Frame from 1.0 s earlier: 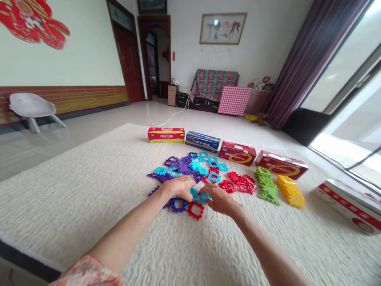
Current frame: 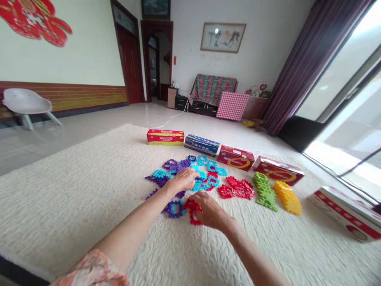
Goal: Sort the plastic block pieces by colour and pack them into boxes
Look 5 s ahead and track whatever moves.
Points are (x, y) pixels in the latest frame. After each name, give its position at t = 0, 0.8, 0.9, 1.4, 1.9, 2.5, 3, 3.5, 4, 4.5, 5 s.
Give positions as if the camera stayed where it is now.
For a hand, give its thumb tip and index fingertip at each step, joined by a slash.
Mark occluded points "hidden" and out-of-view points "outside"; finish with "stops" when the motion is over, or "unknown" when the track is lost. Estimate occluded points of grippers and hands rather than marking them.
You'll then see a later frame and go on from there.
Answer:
red rectangular frame piece: (195, 212) (235, 182) hidden hidden hidden hidden hidden hidden hidden hidden (246, 197)
left hand: (192, 181)/(198, 180) (210, 185)/(210, 179) (210, 185)/(210, 179) (206, 179)/(207, 177) (204, 179)/(206, 176) (215, 171)/(216, 168) (223, 172)/(228, 173) (214, 175)/(221, 170) (210, 183)/(212, 182) (229, 172)/(231, 174) (227, 175)/(230, 177)
right hand: (198, 212)/(189, 203) (236, 186)/(229, 178) (231, 183)/(223, 177) (219, 170)/(214, 170) (217, 171)/(215, 171) (234, 169)/(232, 169) (250, 182)/(246, 180) (224, 182)/(223, 175) (222, 183)/(222, 180) (245, 176)/(237, 173) (235, 182)/(231, 184)

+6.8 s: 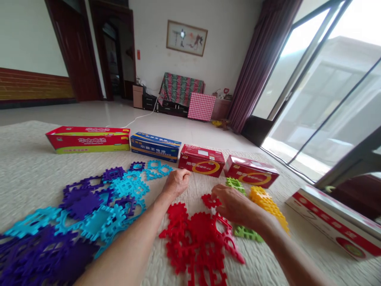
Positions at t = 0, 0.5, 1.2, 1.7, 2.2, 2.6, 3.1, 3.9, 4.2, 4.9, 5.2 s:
red solid square piece: (201, 226) (201, 226) (195, 203) (195, 207) (212, 192) (210, 193) (210, 193) (210, 193) hidden hidden hidden
red square frame piece: (221, 225) (221, 225) (221, 225) (221, 225) (221, 225) (221, 225) (207, 224) (201, 214) (211, 193) stops
small red cut-out piece: (211, 201) (209, 196) (210, 193) (210, 193) hidden hidden hidden hidden hidden hidden hidden
right hand: (219, 204)/(214, 203) (216, 202)/(212, 202) (200, 205)/(191, 193) (193, 213)/(193, 208) (216, 196)/(207, 184) (226, 213)/(211, 209) (211, 227)/(208, 227) (210, 224)/(202, 218) (220, 198)/(209, 191) (194, 216)/(177, 207) (191, 221)/(176, 207)

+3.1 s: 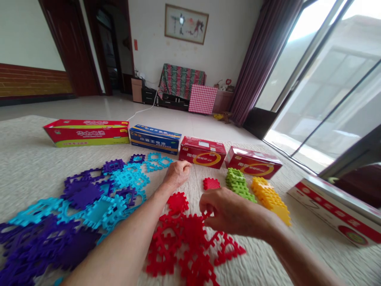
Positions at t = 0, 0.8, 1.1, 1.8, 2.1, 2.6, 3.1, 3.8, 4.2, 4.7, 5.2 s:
red solid square piece: hidden hidden hidden hidden hidden hidden (194, 237) (194, 237) (194, 237) (193, 252) (204, 218)
red solid square piece: (177, 203) (177, 203) (177, 203) (177, 203) (180, 202) (195, 197) (195, 204) (212, 182) (210, 186) stops
red square frame piece: (208, 213) (201, 204) (212, 183) (211, 183) (211, 183) (211, 183) (211, 183) hidden hidden hidden hidden
left hand: (187, 167)/(192, 166) (187, 167)/(192, 166) (187, 167)/(192, 166) (184, 165)/(189, 162) (184, 165)/(189, 163) (185, 165)/(190, 163) (185, 165)/(190, 164) (185, 166)/(190, 164) (185, 166)/(190, 164) (179, 180)/(186, 176) (177, 180)/(183, 177)
right hand: (212, 216)/(208, 216) (211, 213)/(203, 208) (221, 188)/(210, 182) (195, 205)/(178, 197) (192, 210)/(177, 197) (205, 203)/(190, 197) (201, 209)/(194, 203) (217, 184)/(208, 179) (208, 189)/(200, 185) (214, 261)/(185, 248) (209, 212)/(204, 199)

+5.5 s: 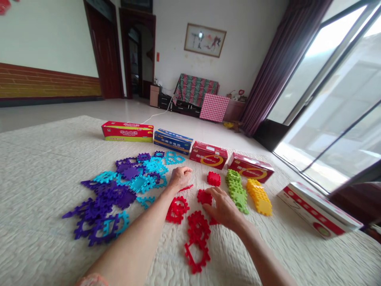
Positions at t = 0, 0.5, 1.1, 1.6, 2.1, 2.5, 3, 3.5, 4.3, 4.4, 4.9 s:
red four-pane window piece: (174, 215) (174, 215) (174, 215) (174, 215) (174, 215) (174, 215) (174, 215) (200, 201) (212, 183) (212, 183) (211, 187)
red square cut-out piece: (179, 207) (179, 207) (179, 207) (179, 207) (210, 180) (213, 179) (214, 178) (214, 178) hidden hidden hidden
red solid square piece: (205, 197) (214, 176) (213, 176) (213, 176) hidden hidden hidden hidden hidden hidden hidden
right hand: (207, 204)/(205, 193) (216, 179)/(214, 171) (200, 189)/(193, 183) (188, 214)/(175, 204) (210, 187)/(207, 173) (214, 187)/(212, 172) (179, 228)/(176, 217) (203, 194)/(201, 192) (214, 190)/(211, 179) (214, 190)/(210, 178) (210, 191)/(205, 187)

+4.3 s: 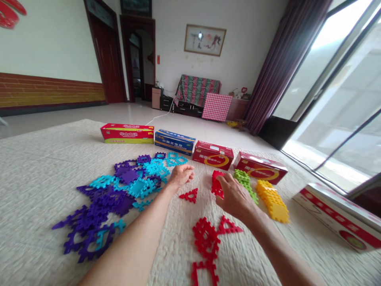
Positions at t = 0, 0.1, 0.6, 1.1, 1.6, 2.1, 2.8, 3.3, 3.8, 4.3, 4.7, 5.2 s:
red triangle piece: (227, 226) (227, 226) (227, 226) (228, 227) (199, 218) stops
red four-pane window piece: (205, 235) (205, 235) (205, 235) (205, 235) (205, 235) (205, 235) (205, 235) (205, 235) (205, 235) (212, 203) (217, 208) (217, 195)
red square frame piece: (208, 245) (208, 245) (208, 245) (208, 245) (198, 248) (212, 203) (217, 198) (219, 191) (219, 189) hidden hidden hidden
right hand: (221, 195)/(216, 182) (220, 194)/(216, 181) (216, 196)/(210, 191) (236, 232)/(227, 224) (205, 230)/(202, 230) (223, 210)/(223, 212) (221, 205)/(218, 195) (220, 200)/(216, 192) (191, 252)/(189, 238) (214, 203)/(207, 200) (217, 215)/(219, 209) (220, 204)/(216, 187)

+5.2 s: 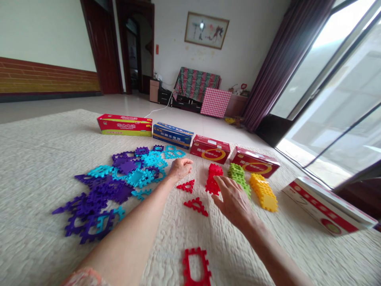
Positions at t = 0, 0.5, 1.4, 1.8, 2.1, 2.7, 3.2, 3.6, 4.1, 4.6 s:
red rectangular frame piece: (196, 268) (196, 268) (214, 216) (216, 210) (216, 210) (212, 189) hidden hidden hidden hidden
red triangle piece: (196, 206) (196, 206) (196, 206) (199, 202) (187, 190) (185, 187) (181, 185) (187, 190) (214, 194) hidden
red triangle piece: (187, 187) (187, 187) (187, 187) hidden hidden hidden hidden (180, 181) (195, 186) (206, 187)
left hand: (189, 166)/(193, 164) (189, 166)/(193, 163) (193, 177)/(197, 173) (201, 212)/(200, 185) (182, 191)/(186, 186) (183, 194)/(188, 186) (176, 184)/(189, 178) (179, 185)/(187, 181) (194, 191)/(203, 181) (211, 198)/(209, 187)
right hand: (215, 194)/(212, 178) (208, 202)/(202, 202) (218, 215)/(218, 219) (216, 220)/(215, 218) (218, 219)/(215, 208) (214, 197)/(212, 183) (186, 193)/(182, 183) (193, 195)/(188, 188) (216, 198)/(213, 186) (210, 202)/(206, 191)

